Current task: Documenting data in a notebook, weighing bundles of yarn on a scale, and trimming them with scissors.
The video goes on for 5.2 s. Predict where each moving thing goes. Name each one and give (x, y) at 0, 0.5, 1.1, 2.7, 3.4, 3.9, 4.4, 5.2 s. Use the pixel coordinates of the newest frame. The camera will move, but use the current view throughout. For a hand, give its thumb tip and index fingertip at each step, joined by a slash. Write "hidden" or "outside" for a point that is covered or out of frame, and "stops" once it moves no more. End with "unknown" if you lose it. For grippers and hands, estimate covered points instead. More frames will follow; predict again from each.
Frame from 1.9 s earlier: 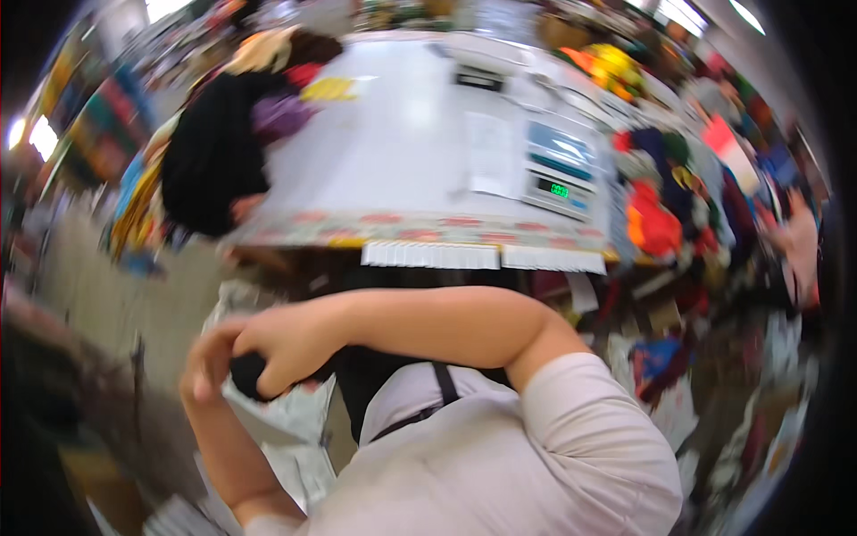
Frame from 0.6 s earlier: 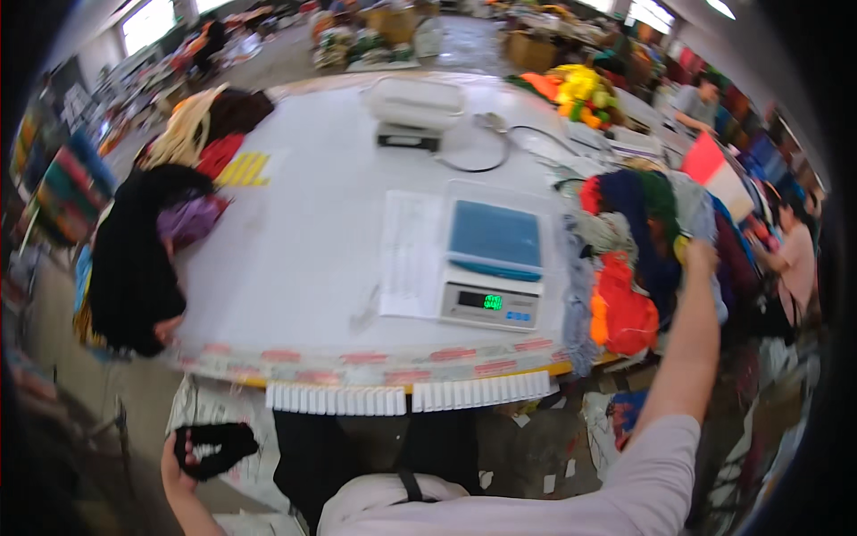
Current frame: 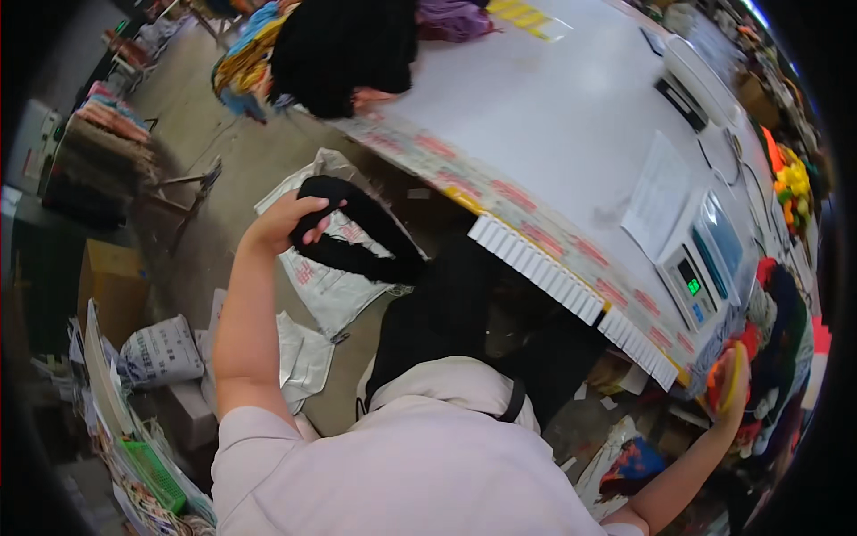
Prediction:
black yarn bundle: (359, 221) (316, 215) (307, 219) (369, 258) (241, 213) (239, 218) (300, 237) (243, 170)
scissors with yellow and red handles: (730, 375) (440, 309) (350, 252) (387, 272) (368, 258) (325, 256) (357, 245) (439, 117)
left hand: (324, 201)/(339, 203) (313, 206)/(313, 211) (302, 240)/(300, 227) (344, 267)/(350, 242) (245, 185)/(248, 153) (264, 226)/(254, 193) (307, 240)/(308, 202) (285, 209)/(375, 245)
right hand: (736, 349)/(731, 348) (454, 334)/(425, 323) (355, 280)/(330, 263) (383, 275)/(380, 306) (363, 282)/(357, 297) (336, 252)/(302, 306) (356, 250)/(352, 290) unknown

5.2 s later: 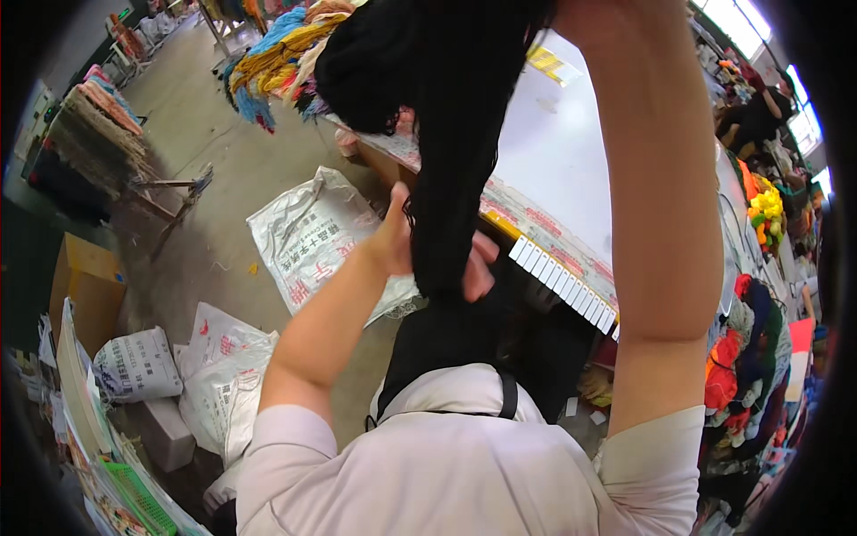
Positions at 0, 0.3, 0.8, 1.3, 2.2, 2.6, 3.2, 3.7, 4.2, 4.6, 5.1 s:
black yarn bundle: (458, 147) (331, 278) (332, 281) (291, 183) (374, 258) (367, 253) (362, 252) (351, 221) (308, 229) (329, 246) (295, 306)
scissors with yellow and red handles: (503, 144) (515, 121) (512, 150) (440, 178) (462, 224) (490, 276) (441, 299) (480, 259) (373, 231) (447, 230) (447, 318)
left hand: (410, 202)/(479, 248) (286, 376)/(324, 358) (292, 217)/(308, 206) (182, 94)/(199, 70) (414, 277)/(411, 264) (390, 255)/(390, 256) (400, 265)/(389, 265) (256, 222)/(276, 196) (200, 231)/(214, 239) (217, 289)/(233, 301) (329, 383)/(353, 381)

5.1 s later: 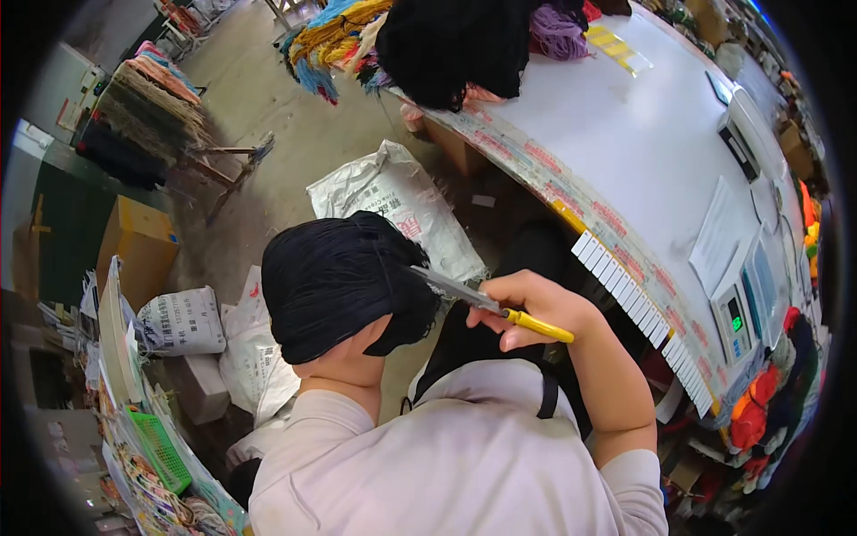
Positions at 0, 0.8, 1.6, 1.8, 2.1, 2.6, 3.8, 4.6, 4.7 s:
black yarn bundle: (341, 281) (359, 289) (353, 287) (347, 286) (369, 287) (341, 187) (285, 194) (235, 174) (226, 182)
scissors with yellow and red handles: (502, 312) (499, 316) (493, 327) (499, 332) (543, 197) (458, 271) (623, 57) (336, 156) (334, 156)
left hand: (366, 366)/(392, 367) (409, 296)/(420, 266) (296, 279)/(276, 281) (261, 315)/(249, 330) (283, 352)/(290, 375) (127, 96)/(134, 66) (100, 151)/(114, 138) (76, 60)/(88, 47) (71, 73)/(82, 60)
right hand: (496, 351)/(482, 324) (526, 352)/(476, 343) (542, 352)/(469, 364) (551, 359)/(470, 366) (585, 195)/(507, 235) (410, 300)/(409, 260) (599, 74)/(603, 70) (305, 188)/(331, 170) (307, 191)/(331, 174)

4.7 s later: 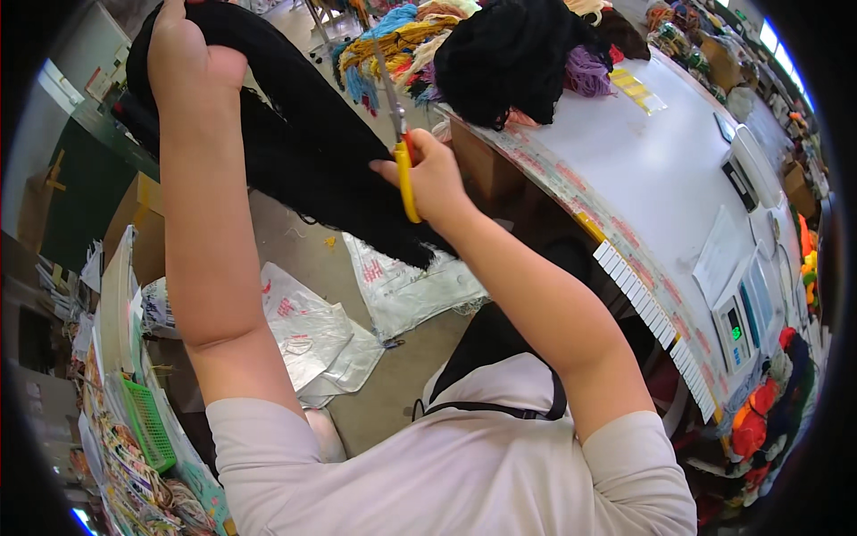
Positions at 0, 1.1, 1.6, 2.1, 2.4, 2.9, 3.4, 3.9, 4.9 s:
black yarn bundle: (308, 141) (292, 143) (408, 222) (387, 199) (338, 199) (466, 150) (335, 199) (349, 215) (344, 248)
scissors with yellow and red handles: (402, 142) (637, 128) (505, 153) (487, 222) (534, 144) outside (544, 58) (410, 189) (521, 224)
left hand: outside (201, 49)/(232, 30) (339, 117)/(347, 124) (293, 148)/(299, 194) (191, 259)/(213, 281) (380, 231)/(374, 241) (296, 195)/(315, 188) (299, 229)/(333, 175) (295, 193)/(294, 200)
right hand: (373, 168)/(396, 158) (601, 123)/(607, 116) (501, 189)/(521, 168) (466, 233)/(469, 210) (525, 174)/(529, 145) outside (511, 96)/(520, 82) (383, 228)/(399, 213) (509, 240)/(523, 235)

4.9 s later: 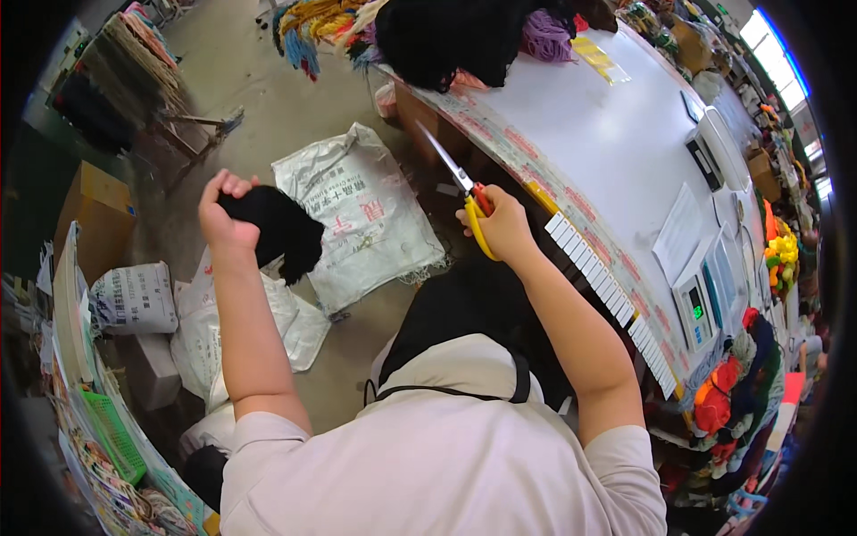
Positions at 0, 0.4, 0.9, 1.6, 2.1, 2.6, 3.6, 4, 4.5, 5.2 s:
black yarn bundle: (279, 225) (354, 202) (552, 264) (519, 324) (456, 306) stops
scissors with yellow and red handles: (470, 196) (405, 217) (642, 317) (595, 390) (627, 380) (646, 390) (365, 182) (385, 210) (424, 62) outside
black yarn bundle: hidden hidden hidden hidden hidden (416, 35) (320, 76) (340, 98) (353, 62) (408, 129)
left hand: (224, 170)/(223, 178) (313, 143)/(321, 147) (493, 31)/(477, 62) (428, 231)/(429, 229) (406, 156)/(403, 148) (440, 32)/(416, 6) (249, 29)/(270, 4) (275, 69)/(297, 42) outside (327, 163)/(440, 185)
right hand: (456, 212)/(473, 207) (377, 256)/(408, 192) (578, 398)/(609, 299) (578, 410)/(602, 388) (601, 401)/(640, 374) (629, 394)/(643, 371) (334, 208)/(345, 190) (361, 224)/(345, 230) (372, 111)/(416, 65) outside

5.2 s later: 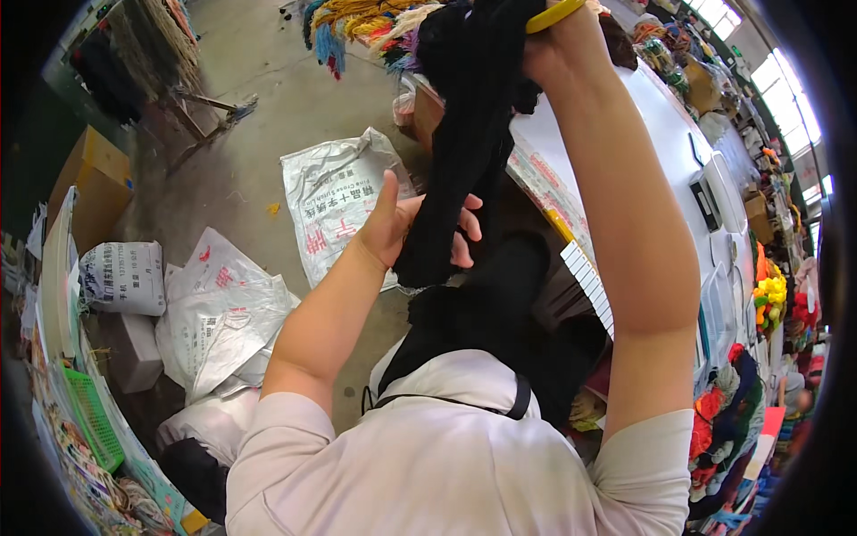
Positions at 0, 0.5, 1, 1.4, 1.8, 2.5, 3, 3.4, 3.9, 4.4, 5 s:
scissors with yellow and red handles: (552, 16) (535, 31) (502, 261) (451, 258) (517, 198) (604, 27) (561, 40) (482, 216) (450, 261) (469, 238) (479, 250)
black yarn bundle: (466, 147) (426, 155) (398, 234) (431, 219) (458, 179) (475, 150) (421, 186) (326, 261) (427, 195) (459, 189) (439, 236)
left hand: (371, 167)/(478, 205) (390, 215)/(423, 216) (363, 148)/(416, 191) (400, 180)/(428, 204) (393, 122)/(475, 134) (403, 166)/(493, 246) (368, 274)/(384, 258) (344, 209)/(337, 213) (418, 191)/(408, 190) (447, 200)/(476, 144) (441, 215)/(448, 192)
right hand: outside (499, 41)/(503, 56) (492, 274)/(472, 266) (449, 269)/(430, 291) (466, 221)/(506, 184) outside (535, 47)/(531, 57) (470, 229)/(482, 226) (461, 261)/(432, 287) (475, 275)/(449, 241) (476, 254)/(460, 278)

